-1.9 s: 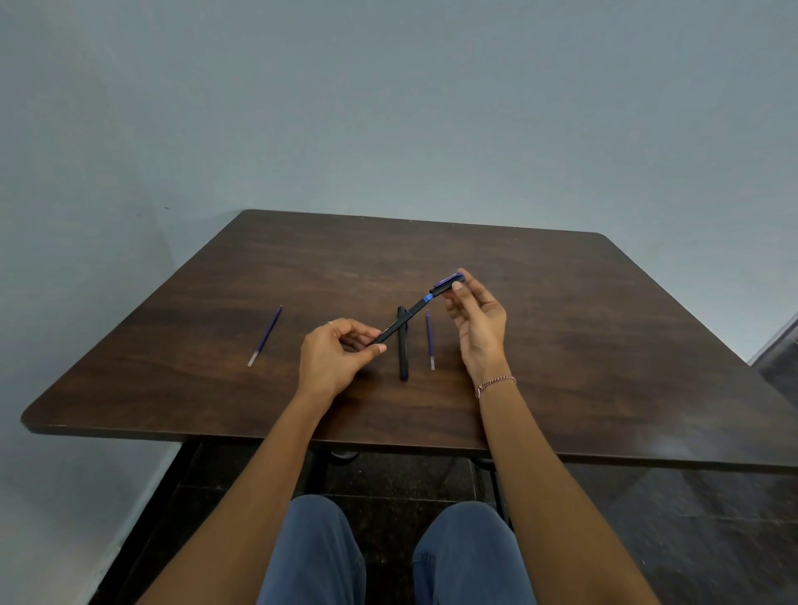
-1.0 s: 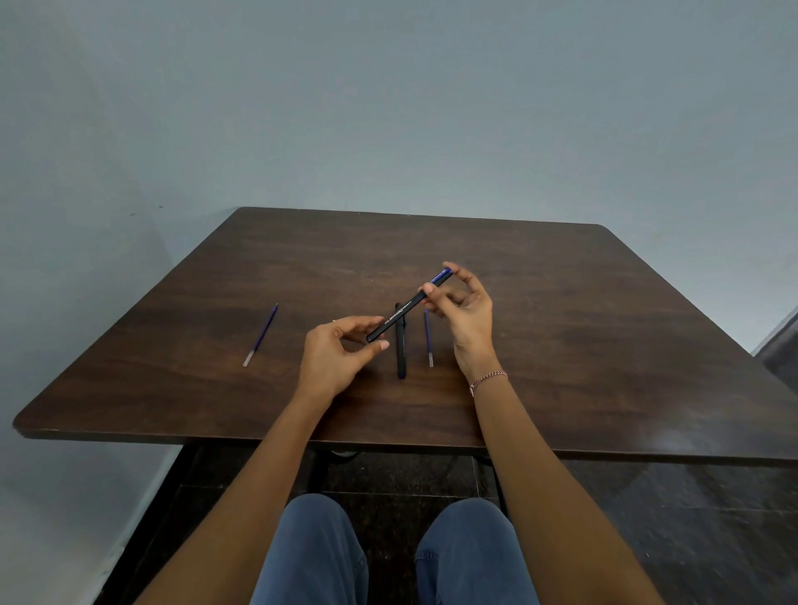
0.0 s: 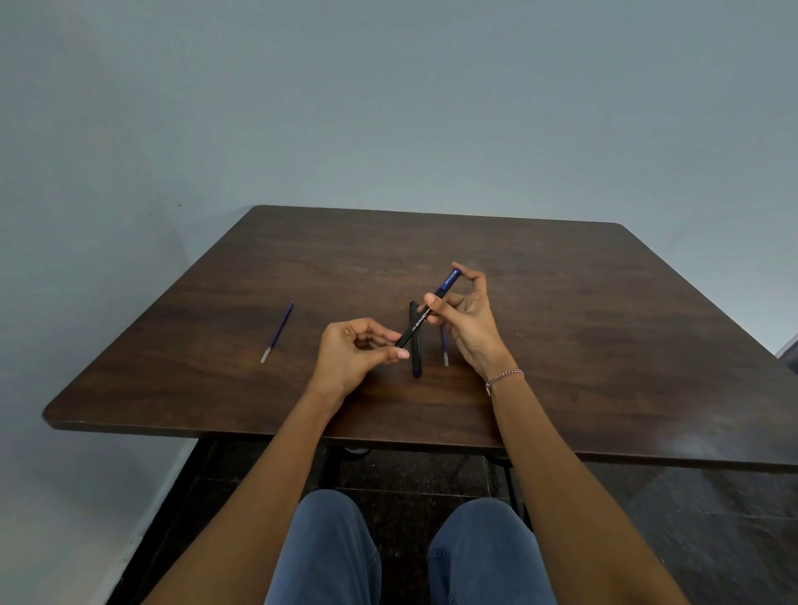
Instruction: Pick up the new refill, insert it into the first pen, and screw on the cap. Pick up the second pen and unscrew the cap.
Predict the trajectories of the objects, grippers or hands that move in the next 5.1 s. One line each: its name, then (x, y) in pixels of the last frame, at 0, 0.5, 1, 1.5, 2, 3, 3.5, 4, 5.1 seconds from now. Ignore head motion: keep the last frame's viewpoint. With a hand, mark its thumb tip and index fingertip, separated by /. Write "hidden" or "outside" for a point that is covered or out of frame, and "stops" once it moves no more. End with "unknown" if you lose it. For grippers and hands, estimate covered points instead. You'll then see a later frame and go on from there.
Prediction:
black pen with blue-clipped cap: (428, 309) (477, 309) (572, 330) (565, 340) (568, 346) (543, 343) stops
black pen barrel: (415, 344) (415, 344) (415, 344) (415, 344) (415, 344) (415, 344) (412, 341) (410, 301) (364, 344)
black pen cap with blue clip: hidden hidden (416, 313) (416, 313) (416, 313) (416, 313) (415, 309) (423, 260) (356, 292)
left hand: (408, 356)/(398, 339) (459, 360)/(445, 342) (556, 362)/(532, 362) (563, 371)/(531, 373) (570, 370)/(532, 373) (434, 361)/(414, 314) (420, 369)/(410, 317) (406, 352)/(401, 312) (359, 303)/(365, 294)
right hand: (425, 300)/(450, 267) (484, 274)/(470, 263) (556, 282)/(532, 301) (538, 295)/(531, 308) (526, 304)/(528, 304) (433, 283)/(419, 279) (419, 294)/(410, 292) (412, 285)/(426, 270) (362, 339)/(351, 333)

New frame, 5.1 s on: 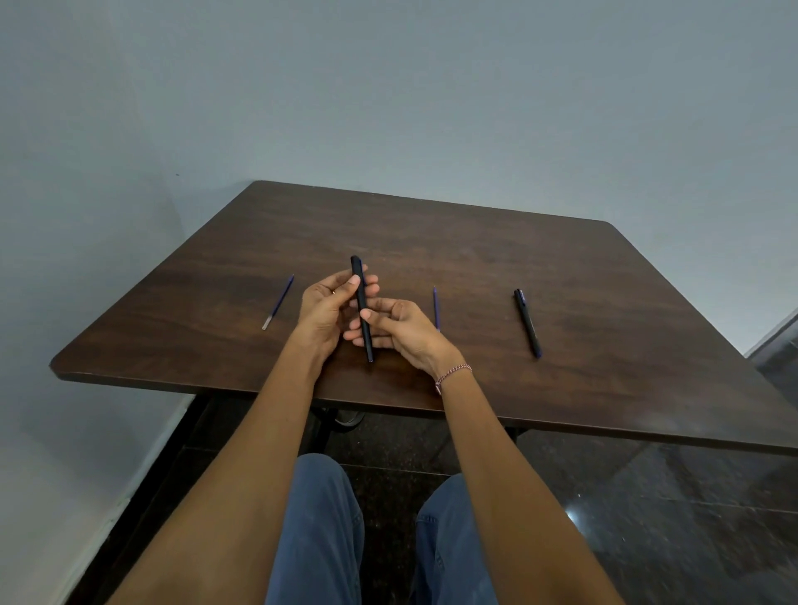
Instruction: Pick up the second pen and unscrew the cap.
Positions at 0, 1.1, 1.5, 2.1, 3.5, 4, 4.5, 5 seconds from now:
black pen barrel: (364, 314) (376, 307) (389, 296) (370, 311) (367, 315) stops
black pen cap with blue clip: (357, 268) (357, 282) (356, 297) hidden hidden hidden hidden hidden
blue and black screw-on pen tip: hidden (378, 258) (396, 247) (364, 265) stops
left hand: (359, 279)/(365, 271) (358, 290)/(348, 281) (353, 303)/(343, 280) (361, 277)/(375, 261) (355, 267)/(368, 259) (364, 277)/(362, 252) (361, 273)/(360, 251) (363, 275)/(365, 256)
right hand: (361, 313)/(350, 307) (371, 303)/(368, 292) (385, 292)/(383, 280) (369, 308)/(357, 302) (359, 318)/(363, 307) stops

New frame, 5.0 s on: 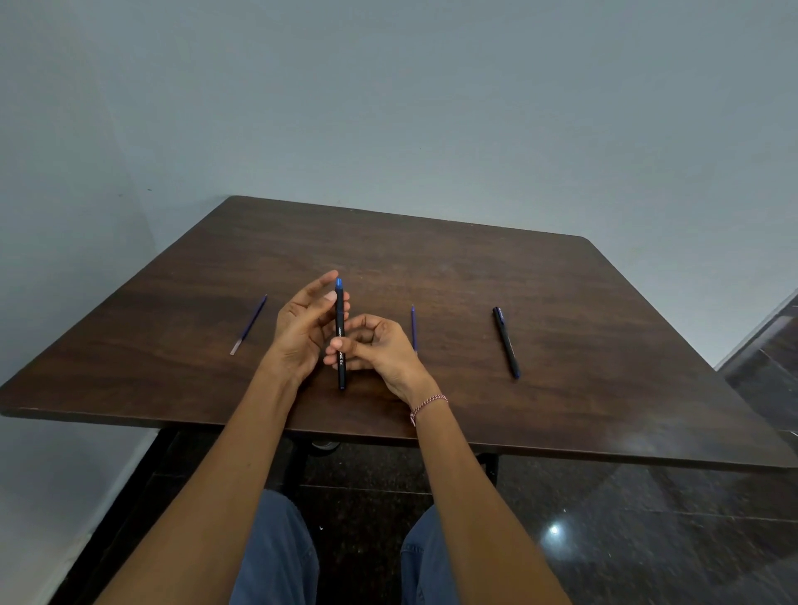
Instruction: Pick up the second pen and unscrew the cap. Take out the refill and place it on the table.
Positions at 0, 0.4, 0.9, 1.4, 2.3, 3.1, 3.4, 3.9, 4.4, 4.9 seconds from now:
black pen barrel: (340, 339) (339, 344) (340, 340) (341, 341) (339, 343) (345, 360) (344, 354) (372, 325) (367, 327) (353, 346)
blue and black screw-on pen tip: (339, 289) (337, 294) (340, 287) (340, 288) (335, 288) (304, 285) (296, 284) (317, 299) (337, 313) (359, 329)
dark used pen refill: hidden hidden hidden hidden hidden (322, 305) (328, 294) (379, 271) (371, 273) (354, 292)
left hand: (336, 296)/(338, 276) (330, 301)/(339, 277) (336, 298)/(338, 274) (335, 300)/(337, 276) (328, 299)/(335, 274) (306, 288)/(302, 274) (302, 291)/(289, 277) (356, 328)/(359, 314) (350, 310)/(351, 304) (351, 293)/(349, 287)
right hand: (333, 344)/(336, 331) (331, 348)/(335, 333) (330, 344)/(336, 331) (332, 346)/(338, 331) (329, 346)/(334, 330) (327, 344)/(328, 323) (330, 337)/(334, 313) (367, 308)/(397, 278) (360, 311)/(384, 287) (343, 335)/(361, 317)

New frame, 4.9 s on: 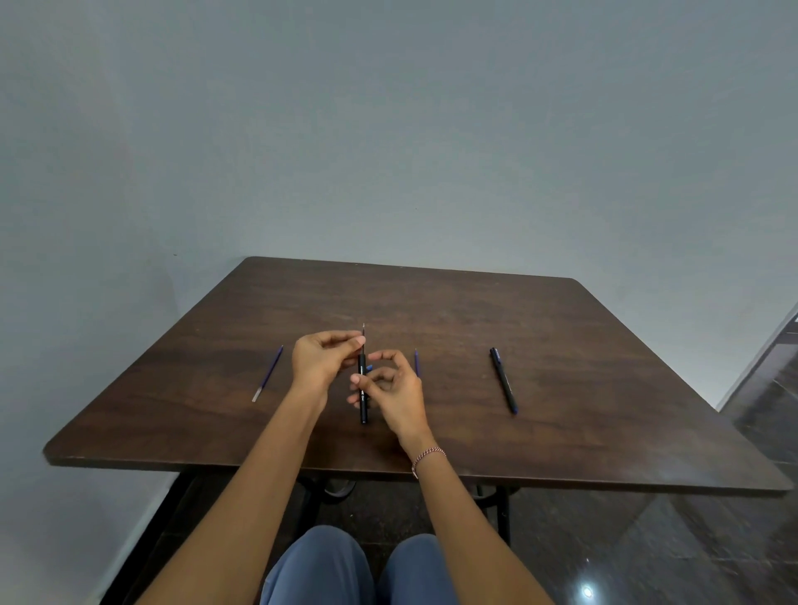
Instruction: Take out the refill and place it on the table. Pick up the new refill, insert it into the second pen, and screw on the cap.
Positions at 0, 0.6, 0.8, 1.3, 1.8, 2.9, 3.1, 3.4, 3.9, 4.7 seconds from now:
black pen barrel: (363, 388) (356, 398) (357, 399) (359, 393) (360, 384) (360, 363) (363, 366) (365, 373) stops
dark used pen refill: (363, 339) (327, 330) (311, 328) (281, 385) hidden (276, 388) stops
blue pen refill: (416, 365) (416, 365) (416, 365) (416, 365) (416, 365) (416, 365) (419, 391) (420, 376) (427, 357) (430, 347)
left hand: (360, 341)/(358, 335) (319, 308)/(313, 302) (300, 303)/(293, 298) (295, 356)/(290, 353) (310, 348)/(306, 343) (363, 374)/(363, 355) (365, 378)/(367, 359) (367, 379)/(370, 361) stops
right hand: (354, 378)/(369, 362) (343, 390)/(354, 368) (342, 391)/(354, 367) (343, 384)/(356, 364) (349, 376)/(362, 358) (409, 365)/(424, 356) (426, 360)/(424, 356) (416, 363)/(423, 360) (438, 351)/(445, 344) (442, 345)/(453, 338)

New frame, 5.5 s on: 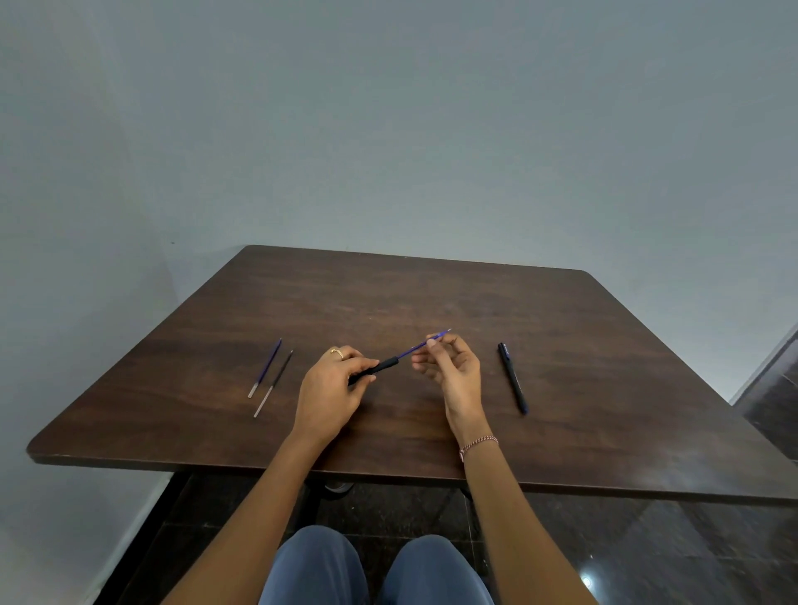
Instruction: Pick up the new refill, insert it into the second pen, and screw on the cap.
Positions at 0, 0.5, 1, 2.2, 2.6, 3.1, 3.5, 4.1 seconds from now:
black pen barrel: (373, 371) (373, 369) (368, 359) (350, 357) (368, 359) (374, 374) stops
blue and black screw-on pen tip: (371, 367) (371, 367) (371, 367) (378, 382) (423, 351) (441, 330) (427, 335) (426, 334)
blue pen refill: (410, 351) (401, 355) (389, 333) (345, 309) (377, 323) (404, 348) stops
left hand: (372, 377)/(376, 357) (371, 377)/(376, 358) (365, 366)/(365, 349) (354, 360)/(350, 344) (367, 372)/(370, 357) (373, 383)/(379, 366) stops
right hand: (430, 340)/(427, 341) (413, 348)/(404, 357) (408, 347)/(401, 342) (378, 371)/(380, 364) (427, 344)/(428, 334) (442, 332)/(454, 317) (429, 335)/(438, 318) (424, 337)/(436, 319)

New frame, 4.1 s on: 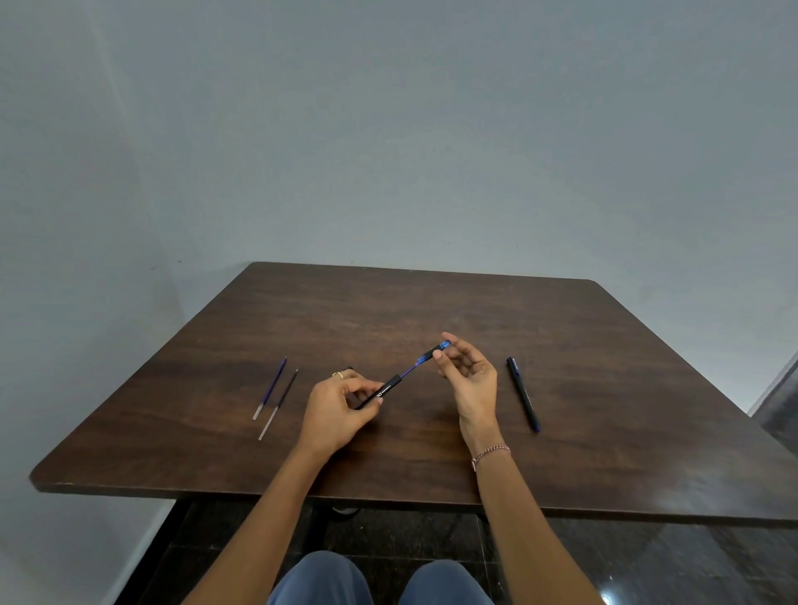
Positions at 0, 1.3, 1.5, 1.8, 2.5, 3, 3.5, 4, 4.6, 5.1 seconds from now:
black pen barrel: (379, 393) (391, 387) (394, 389) (397, 390) (395, 388) stops
blue and black screw-on pen tip: (433, 352) (416, 360) (417, 363) (417, 369) (415, 366) (422, 366) (416, 364) stops
right hand: (431, 354)/(442, 336) (413, 372)/(414, 339) (410, 373)/(413, 346) (420, 358)/(414, 336) (421, 361)/(414, 337) (414, 369)/(419, 341) (419, 361)/(412, 359) (413, 368)/(405, 349) (423, 356)/(409, 349) (416, 363)/(406, 349)

